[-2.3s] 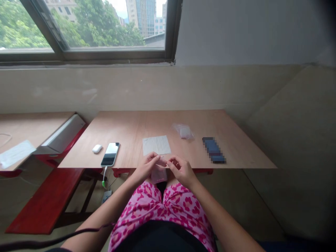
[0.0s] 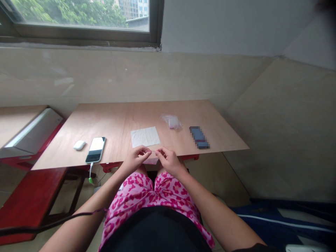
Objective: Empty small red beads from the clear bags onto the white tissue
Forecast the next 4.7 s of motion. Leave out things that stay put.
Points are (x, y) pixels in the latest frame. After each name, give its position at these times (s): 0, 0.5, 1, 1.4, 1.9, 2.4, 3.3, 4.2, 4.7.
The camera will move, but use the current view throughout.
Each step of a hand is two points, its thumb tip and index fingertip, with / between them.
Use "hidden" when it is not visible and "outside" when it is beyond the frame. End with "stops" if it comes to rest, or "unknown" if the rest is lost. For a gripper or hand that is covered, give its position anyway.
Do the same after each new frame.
clear zip bag with red seal line: (152, 158) (151, 158) (153, 160) (154, 159) (153, 157) (153, 158) (153, 158) (152, 163) (152, 165)
right hand: (156, 152)/(156, 155) (156, 152)/(157, 154) (156, 155)/(156, 158) (156, 155)/(157, 159) (157, 153)/(157, 156) (155, 155)/(155, 157) (154, 155)/(156, 158) (152, 156)/(160, 163) (152, 156)/(165, 164)

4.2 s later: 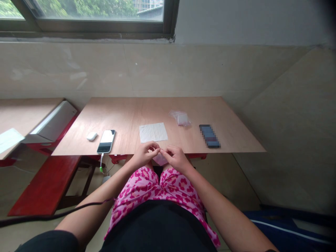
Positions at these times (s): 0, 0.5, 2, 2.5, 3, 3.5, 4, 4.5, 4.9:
clear zip bag with red seal line: (160, 158) (160, 160) (156, 155) (159, 140) (185, 124) stops
left hand: (160, 150)/(160, 151) (160, 149)/(160, 151) (157, 141)/(154, 145) (151, 137)/(152, 139) (154, 139)/(154, 142) (150, 141)/(156, 142) (147, 154)/(158, 156) (146, 149)/(149, 152) (142, 146)/(145, 148)
right hand: (161, 151)/(168, 158) (161, 151)/(173, 160) (161, 152)/(168, 160) (164, 145)/(164, 146) (187, 126)/(190, 121) (186, 137)/(184, 137) (178, 158)/(167, 157) (184, 157)/(181, 160) (183, 159)/(180, 161)

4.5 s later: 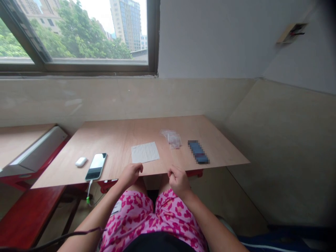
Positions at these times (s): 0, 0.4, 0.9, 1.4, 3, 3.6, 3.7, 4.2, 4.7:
small clear bead bag: hidden hidden hidden hidden hidden hidden hidden (173, 138) (153, 173)
left hand: (137, 171)/(141, 174) (133, 168)/(136, 170) (131, 167)/(132, 169) (170, 209)/(173, 204) (169, 175)/(179, 173) (137, 172)/(137, 173) (139, 172)/(140, 173) (141, 171)/(143, 173) (146, 179)/(150, 178)
right hand: (174, 176)/(171, 179) (173, 178)/(170, 180) (170, 181)/(168, 183) (154, 174)/(146, 185) (159, 169)/(156, 170) (176, 138)/(174, 136) (176, 139)/(174, 138) (173, 140)/(171, 137) (154, 170)/(158, 171)

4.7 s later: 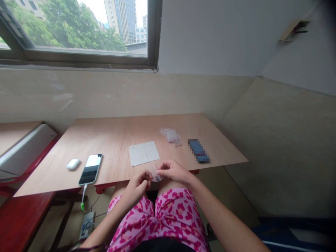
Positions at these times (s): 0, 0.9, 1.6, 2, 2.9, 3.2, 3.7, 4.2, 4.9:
small clear bead bag: (155, 176) (153, 181) (154, 182) (153, 180) (149, 179) (149, 175) (141, 150) (143, 147) (130, 138)
left hand: (148, 183)/(152, 181) (154, 175)/(154, 185) (156, 176)/(152, 185) (153, 180)/(149, 186) (158, 180)/(153, 173) (155, 178)/(151, 171) (142, 155)/(140, 149) (142, 152)/(141, 147) (131, 132)/(134, 135)
right hand: (156, 173)/(160, 173) (153, 182)/(155, 182) (152, 182)/(153, 183) (155, 181)/(157, 182) (156, 175)/(151, 176) (156, 172)/(151, 173) (149, 140)/(144, 141) (152, 141)/(146, 140) (149, 157)/(146, 155)

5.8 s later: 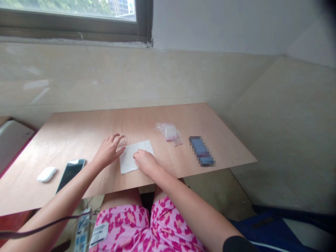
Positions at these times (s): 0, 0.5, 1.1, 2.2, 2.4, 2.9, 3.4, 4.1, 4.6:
small clear bead bag: hidden hidden (178, 135) (147, 200) (149, 199) (150, 196) (148, 193) (148, 198) (150, 196)
left hand: (124, 147)/(125, 136) (132, 170)/(137, 159) (132, 165)/(134, 156) (149, 184)/(147, 197) (149, 187)/(149, 198) (150, 188)/(151, 197) (149, 188)/(150, 193) (149, 187)/(149, 198) (152, 194)/(151, 201)
right hand: (139, 159)/(136, 161) (172, 136)/(169, 134) (179, 133)/(178, 134) (144, 196)/(148, 199) (146, 194)/(149, 198) (148, 194)/(151, 193) (146, 190)/(149, 189) (145, 193)/(149, 194) (148, 192)/(150, 191)

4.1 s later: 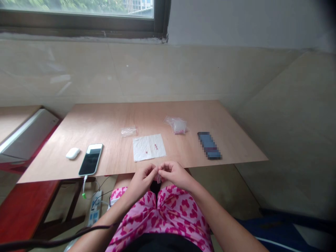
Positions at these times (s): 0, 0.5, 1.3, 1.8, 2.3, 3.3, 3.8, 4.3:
small clear bead bag: (159, 177) (160, 176) (157, 178) (156, 174) (156, 176) (152, 174) (155, 179) (152, 176)
left hand: (160, 167)/(159, 178) (162, 175)/(161, 180) (158, 168)/(156, 177) (153, 173)/(149, 178) (161, 179)/(161, 163) (160, 180)/(159, 173) (158, 190)/(165, 180) (153, 180)/(156, 175)
right hand: (157, 172)/(159, 174) (158, 173)/(160, 172) (155, 171)/(158, 177) (159, 174)/(161, 178) (161, 172)/(157, 172) (161, 183)/(150, 183) (161, 194)/(157, 194) (161, 188)/(151, 186)

